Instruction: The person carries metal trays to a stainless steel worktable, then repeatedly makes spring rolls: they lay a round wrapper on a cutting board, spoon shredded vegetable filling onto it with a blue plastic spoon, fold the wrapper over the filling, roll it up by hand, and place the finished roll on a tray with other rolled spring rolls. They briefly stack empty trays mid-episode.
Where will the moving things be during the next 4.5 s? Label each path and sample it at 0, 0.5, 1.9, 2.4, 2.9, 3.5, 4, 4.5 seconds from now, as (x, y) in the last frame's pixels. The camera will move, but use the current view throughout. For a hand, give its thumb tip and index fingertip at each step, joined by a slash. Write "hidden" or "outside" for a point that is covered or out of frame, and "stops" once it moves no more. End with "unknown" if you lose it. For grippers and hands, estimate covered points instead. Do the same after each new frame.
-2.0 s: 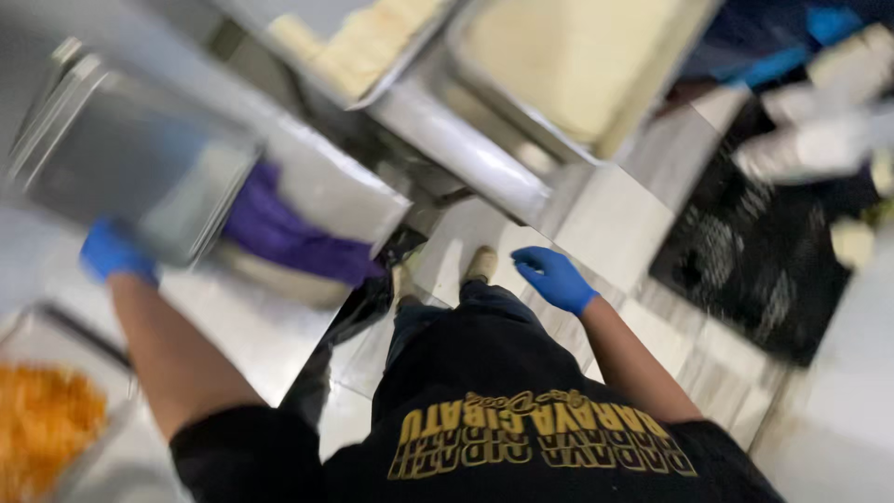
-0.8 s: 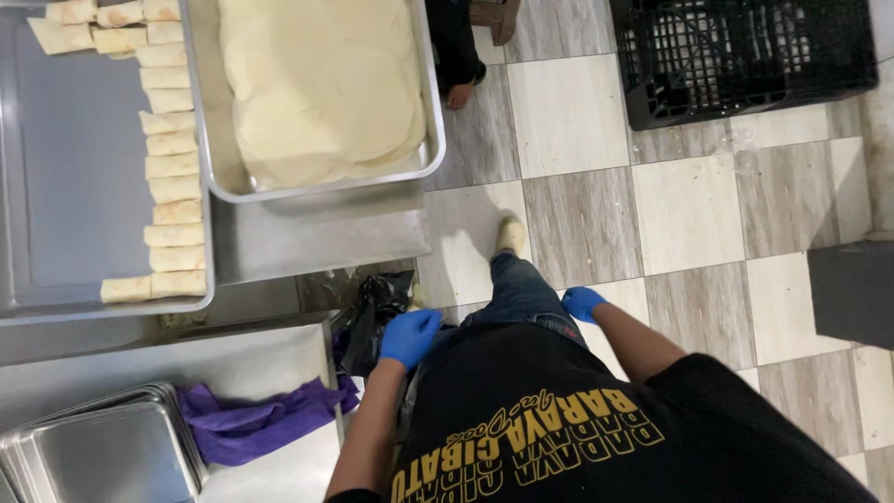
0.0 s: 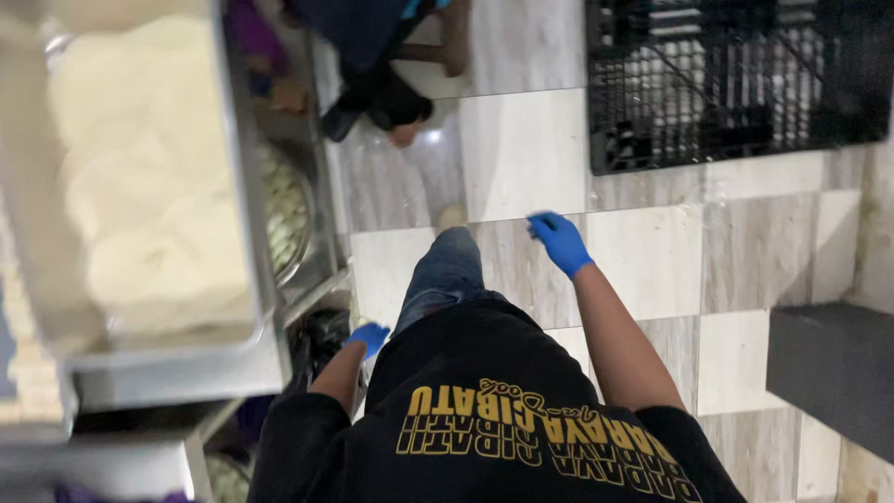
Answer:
left hand: (403, 325)/(388, 330) (482, 107)/(471, 124) outside outside outside outside outside outside
right hand: (525, 212)/(520, 212) (661, 223)/(651, 242) outside outside outside outside outside outside

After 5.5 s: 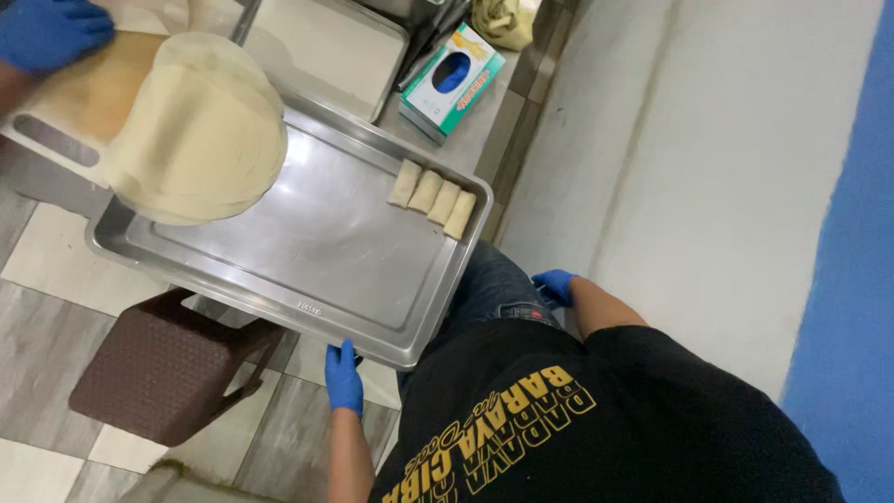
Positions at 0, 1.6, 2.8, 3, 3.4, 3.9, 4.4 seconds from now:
round spring roll wrapper: (198, 129) hidden (535, 21) outside outside outside outside
right hand: (521, 257)/(529, 261) (590, 101)/(586, 109) (560, 9)/(537, 10) outside outside outside outside

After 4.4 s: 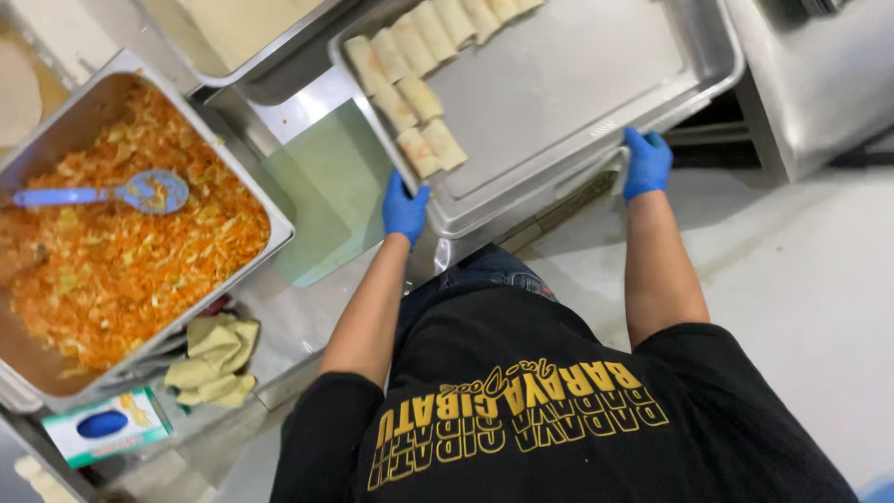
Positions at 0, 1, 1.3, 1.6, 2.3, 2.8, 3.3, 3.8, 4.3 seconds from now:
round spring roll wrapper: (619, 170) (717, 179) (595, 179) (413, 217) (376, 199) (403, 204) (397, 191) (412, 187) (421, 178)
large steel tray of spring rolls: (538, 84) (570, 64) stops
left hand: (430, 182)/(409, 159) (455, 201)/(404, 167) (475, 205)/(435, 172) (419, 224)/(410, 179) (401, 234)/(396, 225) (429, 235)/(393, 212) (414, 204)/(363, 189) (457, 240)/(437, 220) (422, 222)/(391, 202)
right hand: (630, 120)/(629, 126) (719, 155)/(723, 153) (614, 169)/(604, 155) (443, 195)/(422, 175) (438, 200)/(429, 200) (457, 207)/(452, 206) (454, 180)/(441, 179) (460, 167)/(448, 156) (402, 123)/(392, 105)

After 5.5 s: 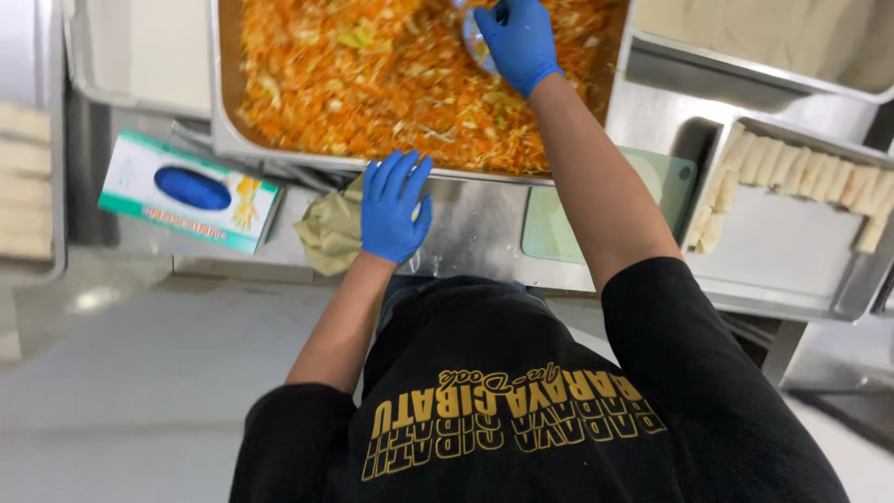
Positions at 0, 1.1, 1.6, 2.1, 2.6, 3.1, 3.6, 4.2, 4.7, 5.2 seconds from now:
blue plastic spoon: (478, 31) (465, 34) (465, 34) (465, 34) (465, 34) (465, 34) (465, 34) (465, 34) (495, 62) (523, 87)
left hand: (427, 198)/(427, 160) (337, 193)/(332, 196) (352, 195)/(349, 201) (451, 267)/(451, 266) (559, 215)/(564, 190) (547, 215)/(562, 185) (550, 218)/(566, 185) (529, 256)/(533, 247) (476, 176)/(466, 185) (495, 183)/(483, 187)

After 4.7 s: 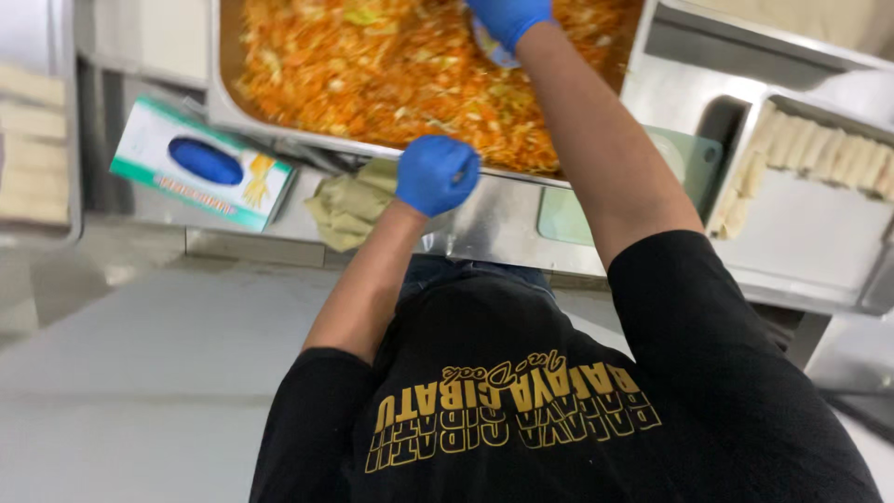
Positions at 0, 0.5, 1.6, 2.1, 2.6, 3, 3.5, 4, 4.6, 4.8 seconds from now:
blue plastic spoon: (499, 31) (528, 60) (556, 149) (572, 126) (679, 215) (654, 242) (650, 232) (673, 234) (542, 165) (542, 165)
left hand: (476, 154)/(465, 164) (495, 162)/(483, 165) (449, 139)/(439, 144) (447, 137)/(435, 144) (429, 146)/(416, 159) (406, 144)/(396, 152) (406, 139)/(396, 148) (410, 137)/(402, 146) (406, 143)/(397, 153) (396, 136)/(399, 148)

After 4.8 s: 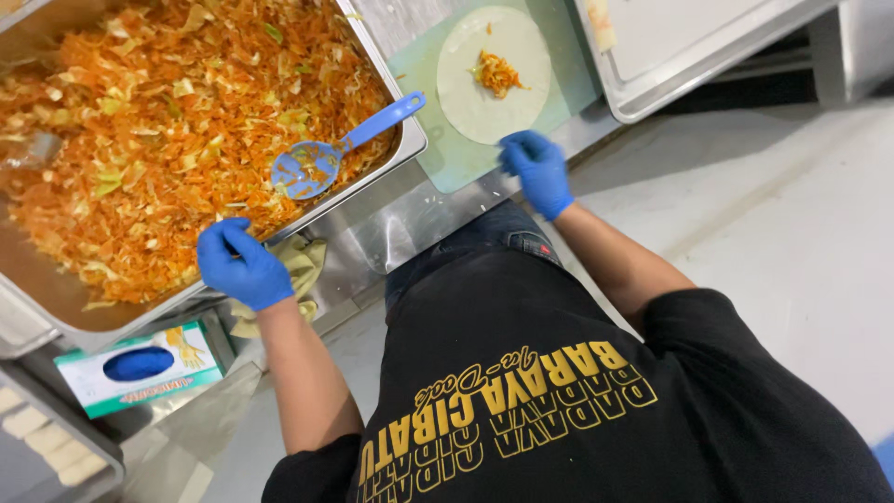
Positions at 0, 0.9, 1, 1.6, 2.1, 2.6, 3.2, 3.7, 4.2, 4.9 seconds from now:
left hand: (225, 222)/(242, 225) (416, 134)/(399, 126) (414, 134)/(411, 132) (441, 134)/(420, 131) (450, 121)/(428, 118) (454, 115)/(415, 107) (455, 115)/(425, 107) (453, 120)/(435, 113) (458, 146)/(444, 156) (479, 120)/(466, 110)
right hand: (509, 146)/(501, 144) (497, 88)/(509, 39) (499, 87)/(508, 36) (504, 81)/(505, 43) (505, 97)/(481, 68) (504, 110)/(474, 82) (504, 147)/(478, 106) (516, 155)/(485, 129) (519, 94)/(521, 49) (374, 140)/(343, 111)

